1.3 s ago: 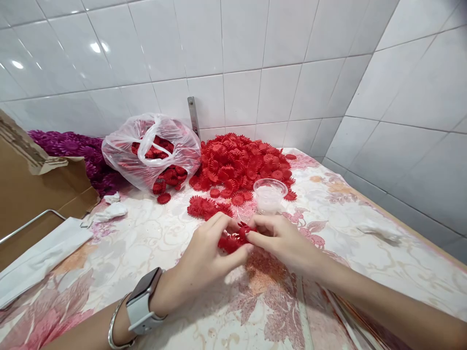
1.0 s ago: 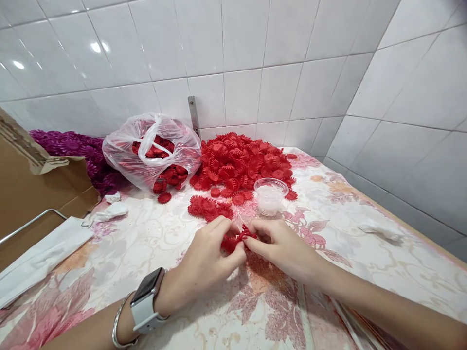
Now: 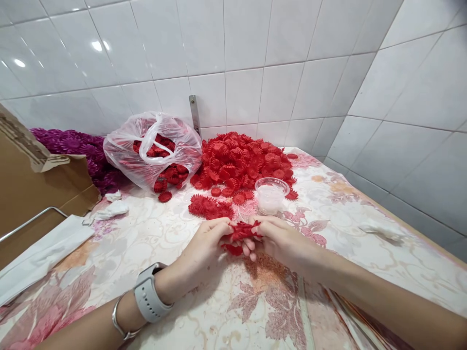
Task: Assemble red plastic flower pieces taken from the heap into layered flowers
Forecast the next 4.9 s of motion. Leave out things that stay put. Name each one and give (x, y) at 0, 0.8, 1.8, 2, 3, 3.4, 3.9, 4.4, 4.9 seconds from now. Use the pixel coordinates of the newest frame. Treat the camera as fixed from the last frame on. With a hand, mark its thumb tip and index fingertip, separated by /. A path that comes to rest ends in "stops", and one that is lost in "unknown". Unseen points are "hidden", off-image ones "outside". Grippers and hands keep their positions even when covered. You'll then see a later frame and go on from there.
red plastic flower piece stack: (244, 232) (250, 239) (248, 238) (250, 240) (256, 249) (262, 253) (255, 245) (263, 228) (253, 220)
left hand: (237, 228)/(247, 244) (247, 237)/(251, 244) (245, 235)/(255, 267) (245, 238)/(247, 273) (237, 243)/(260, 286) (256, 248)/(264, 275) (251, 245)/(262, 275) (237, 217)/(242, 242) (223, 202)/(224, 196)
right hand: (248, 229)/(249, 239) (257, 239)/(253, 247) (249, 235)/(269, 262) (254, 235)/(277, 265) (259, 243)/(263, 280) (256, 252)/(259, 280) (250, 245)/(263, 262) (257, 217)/(277, 238) (249, 217)/(257, 230)

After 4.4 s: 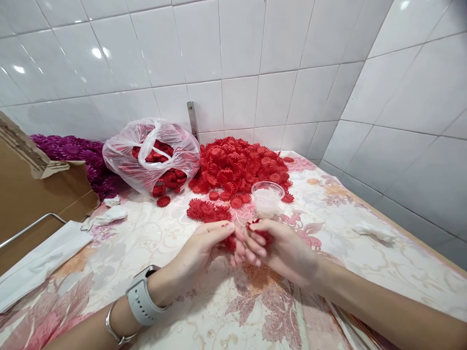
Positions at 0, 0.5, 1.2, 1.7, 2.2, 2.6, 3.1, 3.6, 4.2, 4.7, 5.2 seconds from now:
red plastic flower piece stack: (258, 231) (249, 223) (243, 229) (248, 229) (251, 234) (243, 230) (251, 236) (241, 237) (240, 233) stops
left hand: (233, 221)/(238, 245) (220, 206)/(221, 200) (239, 227)/(234, 241) (235, 224)/(234, 230) (246, 235)/(249, 240) (234, 220)/(231, 233) (247, 236)/(246, 245) (243, 231)/(241, 245) (240, 229)/(236, 242) (237, 227)/(236, 241) (242, 227)/(244, 246)
right hand: (252, 221)/(272, 240) (245, 220)/(253, 233) (237, 229)/(240, 241) (240, 224)/(261, 244) (242, 228)/(265, 246) (238, 226)/(245, 241) (241, 223)/(256, 246) (252, 212)/(256, 248) (244, 232)/(255, 247) (238, 231)/(250, 245) (239, 228)/(245, 244)

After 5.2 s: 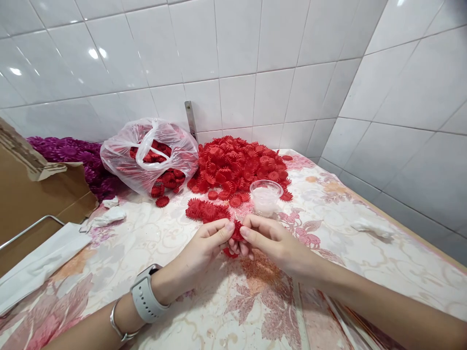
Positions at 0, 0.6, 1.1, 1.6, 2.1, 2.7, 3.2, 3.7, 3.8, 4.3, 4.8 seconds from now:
red plastic flower piece stack: (237, 231) (237, 233) (237, 234) (237, 233) (235, 241) (239, 228) (237, 234) (241, 236) (240, 234) (243, 245) (254, 227)
left hand: (241, 227)/(242, 246) (239, 228)/(236, 251) (237, 224)/(235, 250) (231, 220)/(239, 248) (239, 240)/(237, 257) (238, 226)/(236, 244) (240, 225)/(250, 245) (242, 231)/(247, 243) (239, 226)/(242, 241) (246, 242)/(237, 274) (230, 228)/(216, 247)
right hand: (237, 228)/(243, 244) (238, 230)/(243, 252) (239, 231)/(233, 249) (239, 235)/(245, 257) (245, 244)/(250, 255) (237, 232)/(256, 248) (242, 230)/(257, 244) (246, 230)/(262, 244) (241, 230)/(258, 249) (243, 249)/(238, 272) (252, 218)/(270, 238)

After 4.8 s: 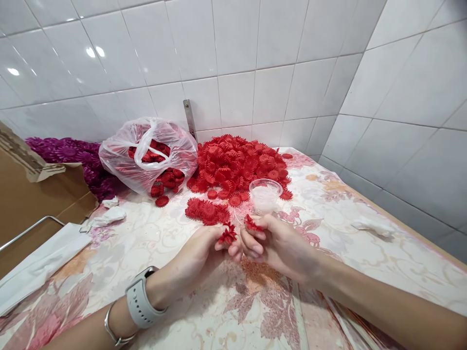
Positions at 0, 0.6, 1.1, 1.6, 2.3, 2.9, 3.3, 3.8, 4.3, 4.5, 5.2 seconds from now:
red plastic flower piece stack: (252, 226) (239, 215) (247, 224) (244, 230) (236, 230) (236, 218) (238, 230) (238, 233) (238, 238) (237, 232) (244, 234)
left hand: (229, 227)/(214, 246) (209, 211)/(211, 227) (217, 216)/(221, 221) (213, 214)/(215, 210) (243, 232)/(246, 240) (234, 220)/(238, 227) (236, 229)/(236, 226) (235, 238)/(234, 234) (232, 234)/(237, 232) (229, 224)/(229, 220) (246, 246)/(241, 241)
right hand: (251, 216)/(268, 236) (244, 210)/(238, 231) (242, 221)/(238, 236) (240, 226)/(234, 228) (241, 227)/(238, 227) (247, 228)/(241, 236) (236, 231)/(231, 235) (234, 236)/(232, 238) (234, 236)/(227, 244) (233, 233)/(235, 246) (237, 241)/(255, 244)

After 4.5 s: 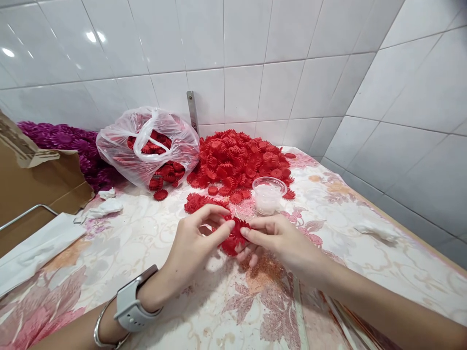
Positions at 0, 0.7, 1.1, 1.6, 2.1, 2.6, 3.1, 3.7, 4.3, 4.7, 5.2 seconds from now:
red plastic flower piece stack: (239, 231) (248, 234) (238, 229) (243, 223) (241, 231) (241, 230) (248, 245) (250, 229) (238, 230) stops
left hand: (232, 223)/(231, 218) (249, 246)/(244, 241) (238, 229)/(240, 236) (235, 223)/(243, 234) (241, 226)/(240, 234) (240, 226)/(252, 234) (237, 241)/(244, 271) (209, 203)/(206, 196) (229, 217)/(230, 218) (242, 236)/(243, 237) (239, 230)/(240, 233)
right hand: (236, 232)/(237, 245) (240, 240)/(258, 245) (239, 230)/(244, 243) (252, 217)/(256, 235) (246, 222)/(256, 241) (246, 228)/(252, 238) (257, 240)/(276, 259) (242, 221)/(245, 236) (237, 229)/(246, 240) (239, 233)/(251, 239) (241, 227)/(244, 239)

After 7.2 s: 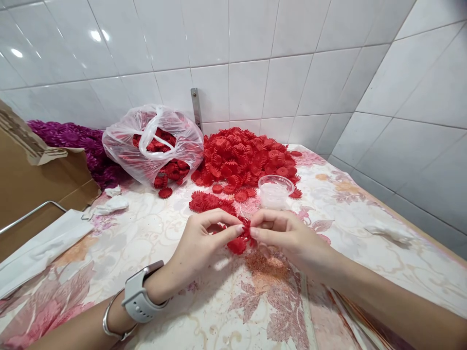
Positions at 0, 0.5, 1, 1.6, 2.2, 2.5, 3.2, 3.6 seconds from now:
red plastic flower piece stack: (245, 229) (251, 226) (249, 219) (254, 227) (248, 232) hidden hidden hidden
small bunch of red flower pieces: (211, 203) (211, 203) (211, 203) (211, 203) (211, 203) (211, 203) (208, 206) (223, 178)
left hand: (243, 228)/(245, 233) (247, 230)/(246, 232) (237, 216)/(228, 214) (235, 218)/(230, 208) (206, 196)/(202, 188) (196, 189)/(200, 184) (167, 182)/(170, 171) (166, 183)/(171, 177)
right hand: (248, 232)/(251, 235) (263, 220)/(280, 238) (252, 218)/(256, 224) (252, 229)/(248, 229) (249, 233)/(249, 230) (240, 184)/(232, 179) (199, 213)/(189, 203) (205, 171)/(204, 166)

